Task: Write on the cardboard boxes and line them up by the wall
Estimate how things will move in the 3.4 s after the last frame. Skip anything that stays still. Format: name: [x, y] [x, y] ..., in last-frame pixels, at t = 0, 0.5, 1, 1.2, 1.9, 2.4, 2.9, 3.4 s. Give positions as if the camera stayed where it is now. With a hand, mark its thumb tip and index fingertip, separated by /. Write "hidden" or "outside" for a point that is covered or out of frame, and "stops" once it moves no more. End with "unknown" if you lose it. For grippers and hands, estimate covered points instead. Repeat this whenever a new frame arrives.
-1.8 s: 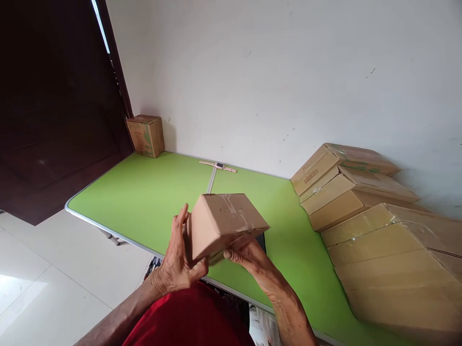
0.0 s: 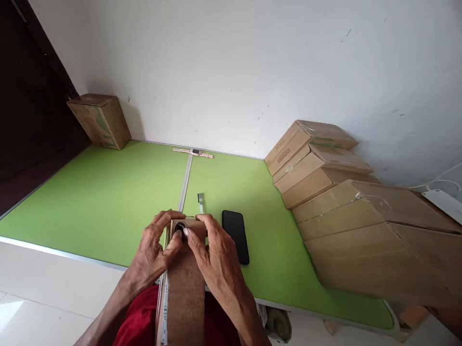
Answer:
narrow cardboard box with white labels: [183, 286] [178, 276] [178, 280] [179, 284] [178, 289] [176, 277] [178, 276] [180, 276]
black and clear pen: [201, 204] [201, 204] [222, 197] [222, 228] [204, 251] [232, 191] [201, 201] [200, 207]
left hand: [178, 230]/[186, 220] [172, 235]/[177, 219] [178, 250]/[176, 215] [179, 251]/[177, 216] [178, 254]/[176, 217] [178, 252]/[174, 217] [177, 251]/[172, 216] [183, 259]/[175, 217]
right hand: [188, 229]/[190, 220] [216, 208]/[212, 212] [211, 205]/[210, 212] [207, 217]/[204, 217] [187, 237]/[183, 236] [214, 192]/[210, 199] [205, 209]/[207, 215] [225, 240]/[246, 243]

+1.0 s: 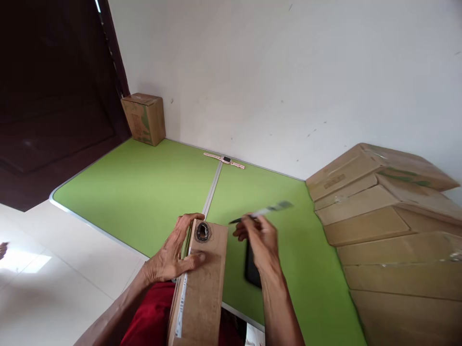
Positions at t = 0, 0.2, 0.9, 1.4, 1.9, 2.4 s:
narrow cardboard box with white labels: [200, 285] [200, 290] [199, 295] [199, 283] [200, 281] [203, 282]
black and clear pen: [260, 212] [277, 254] [257, 276] [287, 212] [231, 210] [230, 217]
left hand: [203, 255]/[205, 219] [204, 257]/[205, 220] [202, 259]/[205, 221] [203, 257]/[203, 221] [203, 256]/[201, 219] [209, 266]/[204, 221]
right hand: [240, 216]/[237, 224] [243, 231]/[238, 229] [218, 245]/[214, 243] [251, 205]/[243, 211] [229, 219]/[230, 225] [248, 257]/[271, 268]

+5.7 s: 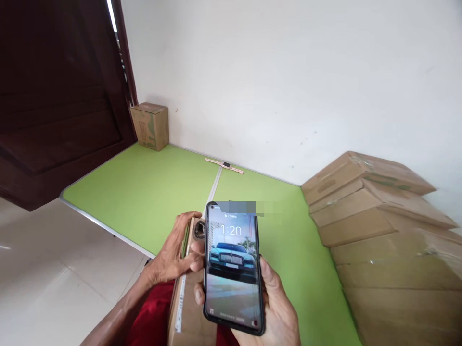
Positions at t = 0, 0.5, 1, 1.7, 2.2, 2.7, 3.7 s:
narrow cardboard box with white labels: [190, 293] [209, 295] [209, 294] [201, 281] [226, 276] [350, 238] [325, 175]
black smartphone: [232, 268] [260, 251] [248, 247] [253, 245] stops
left hand: [201, 251]/[201, 218] [205, 249]/[202, 217] [204, 246]/[202, 215] [186, 228]/[195, 211] unknown
right hand: [256, 252]/[219, 244] [271, 240]/[256, 242] [256, 241]/[254, 251] [239, 258]/[240, 247] [258, 311]/[238, 239] unknown

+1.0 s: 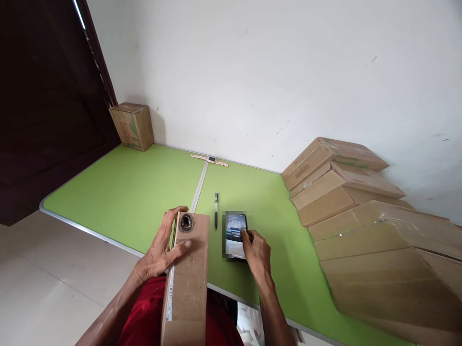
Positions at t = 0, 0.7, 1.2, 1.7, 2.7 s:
narrow cardboard box with white labels: [187, 282] [183, 271] [201, 263] [319, 216] [300, 161]
left hand: [189, 239]/[187, 210] [172, 224]/[181, 207] unknown
right hand: [242, 229]/[242, 239] [227, 247]/[228, 237] [238, 292]/[222, 229] unknown

